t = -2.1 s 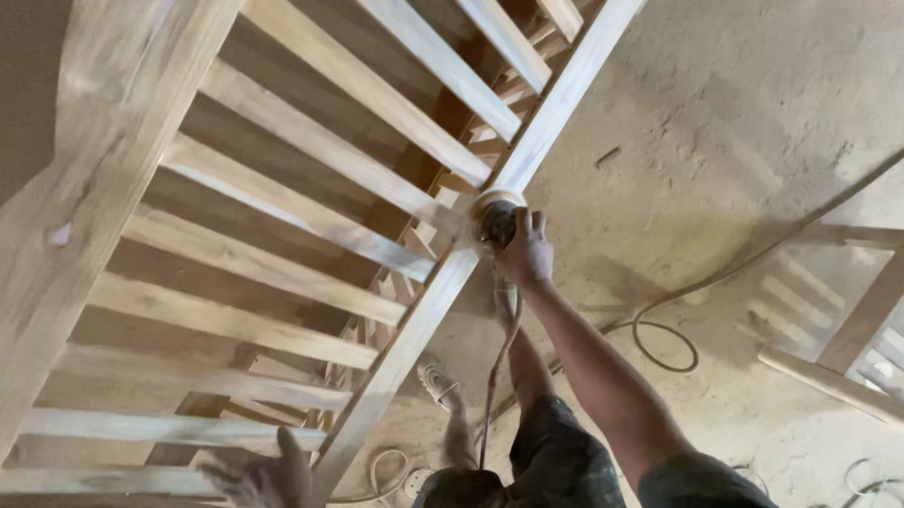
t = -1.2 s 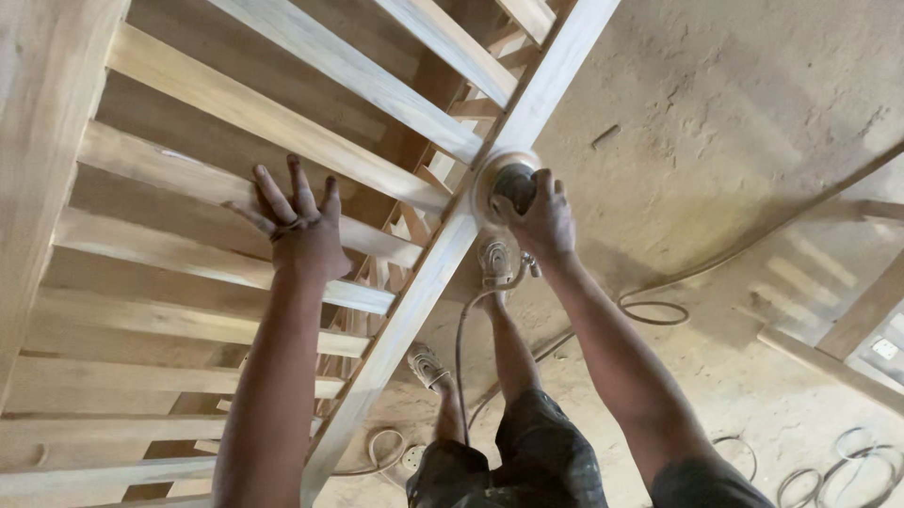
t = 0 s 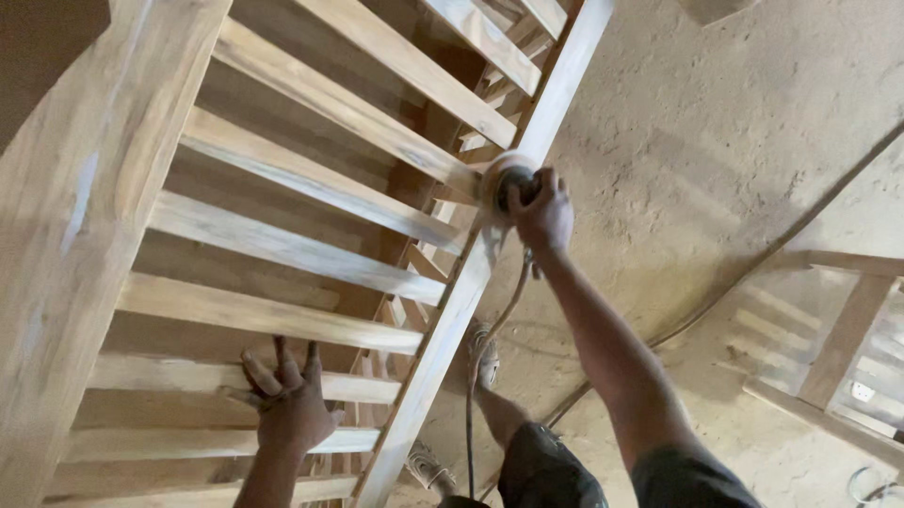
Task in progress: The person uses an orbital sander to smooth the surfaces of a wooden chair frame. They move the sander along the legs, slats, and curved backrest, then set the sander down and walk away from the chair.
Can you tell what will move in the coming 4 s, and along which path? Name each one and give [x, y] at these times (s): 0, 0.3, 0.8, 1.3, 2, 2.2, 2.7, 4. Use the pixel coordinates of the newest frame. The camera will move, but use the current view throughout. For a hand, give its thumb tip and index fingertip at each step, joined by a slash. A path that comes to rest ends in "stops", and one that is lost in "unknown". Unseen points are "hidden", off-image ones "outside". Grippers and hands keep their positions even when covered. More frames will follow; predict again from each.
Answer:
orbital sander: [513, 185] [538, 113] [444, 363] [544, 137] [507, 196] [502, 220] [592, 31] [482, 260]
left hand: [342, 418]/[312, 345] [343, 419]/[313, 350] [341, 414]/[312, 351] [327, 408]/[294, 363] [406, 219]/[380, 129] [434, 191]/[413, 94] [428, 206]/[408, 114] [445, 224]/[422, 193]
right hand: [512, 188]/[536, 177] [539, 103]/[565, 97] [446, 386]/[445, 358] [540, 142]/[563, 124] [505, 228]/[515, 192] [495, 250]/[500, 216] [588, 45]/[617, 22] [472, 304]/[463, 245]

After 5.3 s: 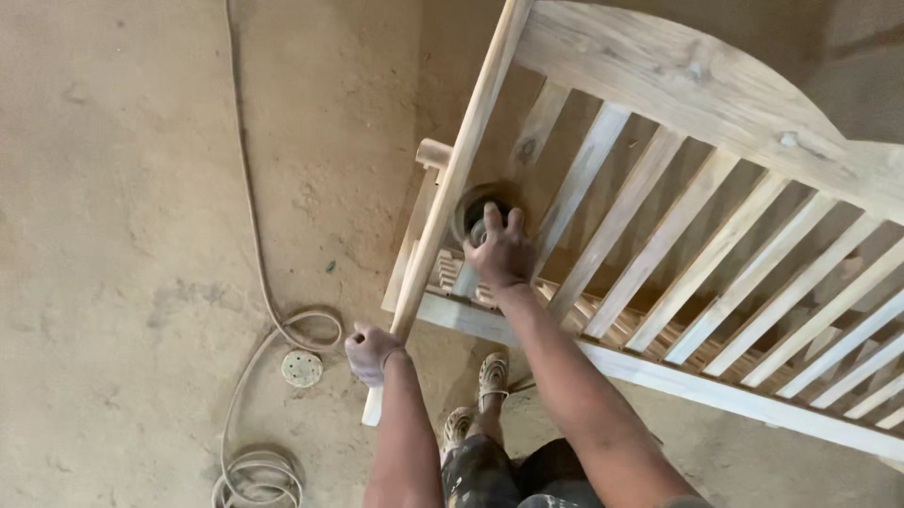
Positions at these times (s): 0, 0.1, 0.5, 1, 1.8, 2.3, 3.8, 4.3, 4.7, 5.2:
orbital sander: [484, 219] [501, 188] [533, 125] [472, 270] [596, 154] [557, 233] [632, 228] [583, 296] [666, 187] [685, 220]
left hand: [357, 323]/[365, 334] [357, 324]/[365, 337] [362, 328]/[372, 345] [364, 328]/[377, 346] [364, 333]/[374, 348] [363, 336]/[375, 347] [355, 337]/[368, 349] stops
right hand: [468, 239]/[488, 205] [481, 202]/[508, 170] [515, 132]/[559, 103] [452, 287]/[482, 255] [582, 141]/[639, 120] [538, 236]/[584, 222] [619, 230]/[669, 217] [570, 301]/[595, 295] [661, 174]/[712, 163] [676, 219]/[722, 209]

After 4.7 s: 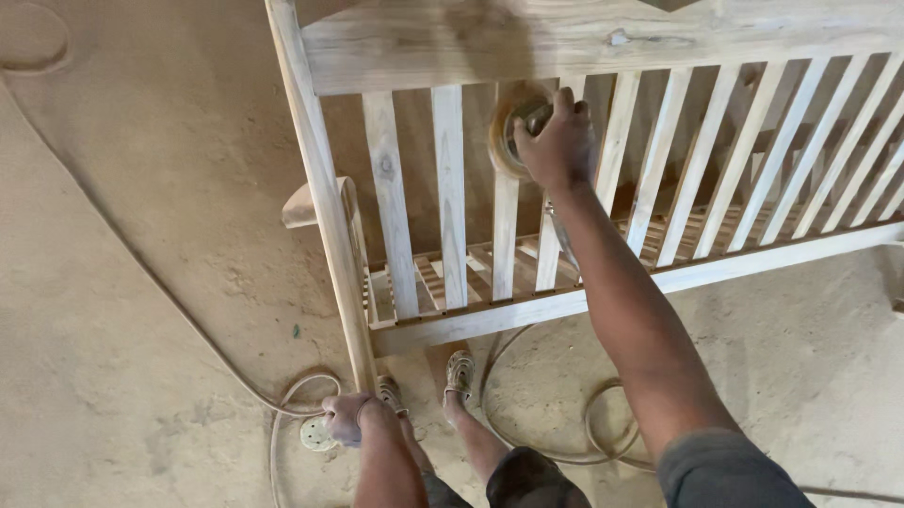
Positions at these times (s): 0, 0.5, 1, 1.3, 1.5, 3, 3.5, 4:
orbital sander: [527, 130] [561, 149] [549, 266] [564, 176] [576, 116] [606, 196] [663, 111] [660, 125]
right hand: [517, 120]/[555, 89] [553, 152]/[587, 124] [539, 276]/[558, 259] [556, 179]/[584, 164] [565, 126]/[599, 103] [597, 201]/[623, 190] [654, 113]/[697, 100] [647, 139]/[680, 117]

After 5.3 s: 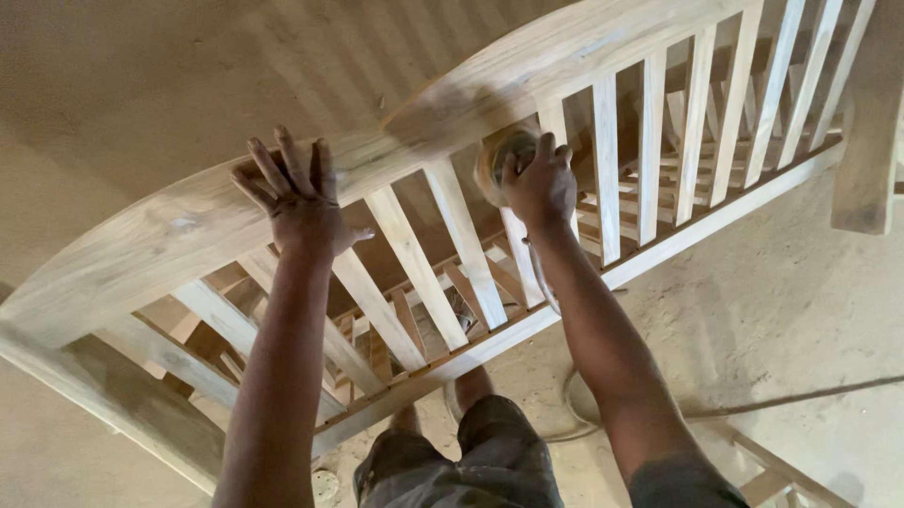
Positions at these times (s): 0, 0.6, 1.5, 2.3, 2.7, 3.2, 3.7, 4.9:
orbital sander: [513, 162] [540, 275] [540, 145] [580, 250] [610, 248] [601, 119] [617, 227] [650, 99]
left hand: [374, 235]/[321, 137] [383, 230]/[317, 136] [379, 236]/[317, 140] [371, 236]/[300, 147] [376, 237]/[301, 150] [369, 243]/[295, 156] [346, 244]/[262, 164] [348, 246]/[265, 159]
right hand: [509, 157]/[543, 139] [532, 283]/[550, 268] [534, 158]/[570, 130] [574, 259]/[590, 245] [610, 241]/[624, 246] [596, 126]/[627, 117] [616, 223]/[637, 225] [640, 102]/[676, 102]

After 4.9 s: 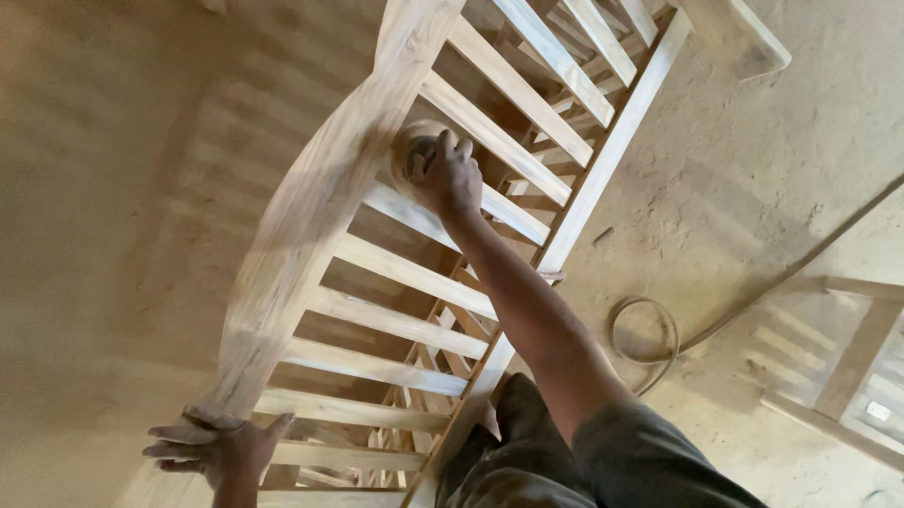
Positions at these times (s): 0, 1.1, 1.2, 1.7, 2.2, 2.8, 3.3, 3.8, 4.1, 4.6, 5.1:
orbital sander: [424, 157] [473, 187] [450, 163] [449, 106] [483, 128] [505, 151] [523, 150] [572, 168] [520, 106] [481, 38] [532, 132]
left hand: [287, 419]/[177, 411] [299, 326]/[194, 322] [326, 277]/[227, 250] [329, 223]/[273, 198] [324, 229]/[263, 206] [314, 237]/[248, 211] [304, 243]/[236, 220] [307, 249]/[237, 221] [317, 243]/[247, 218] [325, 233]/[254, 210] [323, 228]/[252, 207]
right hand: [416, 167]/[450, 139] [463, 190]/[486, 175] [442, 179]/[464, 156] [444, 116]/[470, 93] [479, 134]/[505, 120] [503, 148]/[526, 146] [522, 151]/[541, 148] [571, 163]/[589, 166] [518, 105]/[547, 96] [471, 39]/[506, 13] [535, 125]/[559, 117]

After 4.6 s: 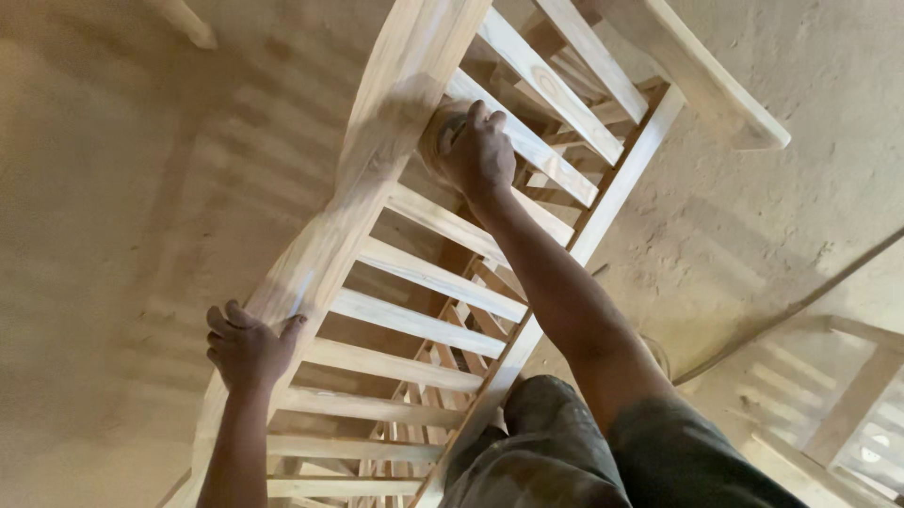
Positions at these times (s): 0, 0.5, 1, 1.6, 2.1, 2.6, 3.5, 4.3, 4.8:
orbital sander: [452, 138] [511, 212] [481, 172] [549, 233] [545, 228] [556, 215] [478, 97] [499, 125] [562, 165]
left hand: [297, 320]/[225, 303] [296, 314]/[225, 298] [288, 317]/[215, 298] [279, 333]/[204, 317] [284, 330]/[205, 312] [295, 322]/[213, 308] [299, 315]/[216, 298] [290, 326]/[211, 307] [280, 334]/[198, 322]
right hand: [441, 141]/[479, 113] [514, 208]/[540, 197] [485, 168]/[516, 159] [549, 230]/[570, 226] [539, 236]/[561, 221] [551, 224]/[574, 196] [470, 126]/[500, 70] [485, 149]/[525, 107] [558, 161]/[588, 165]

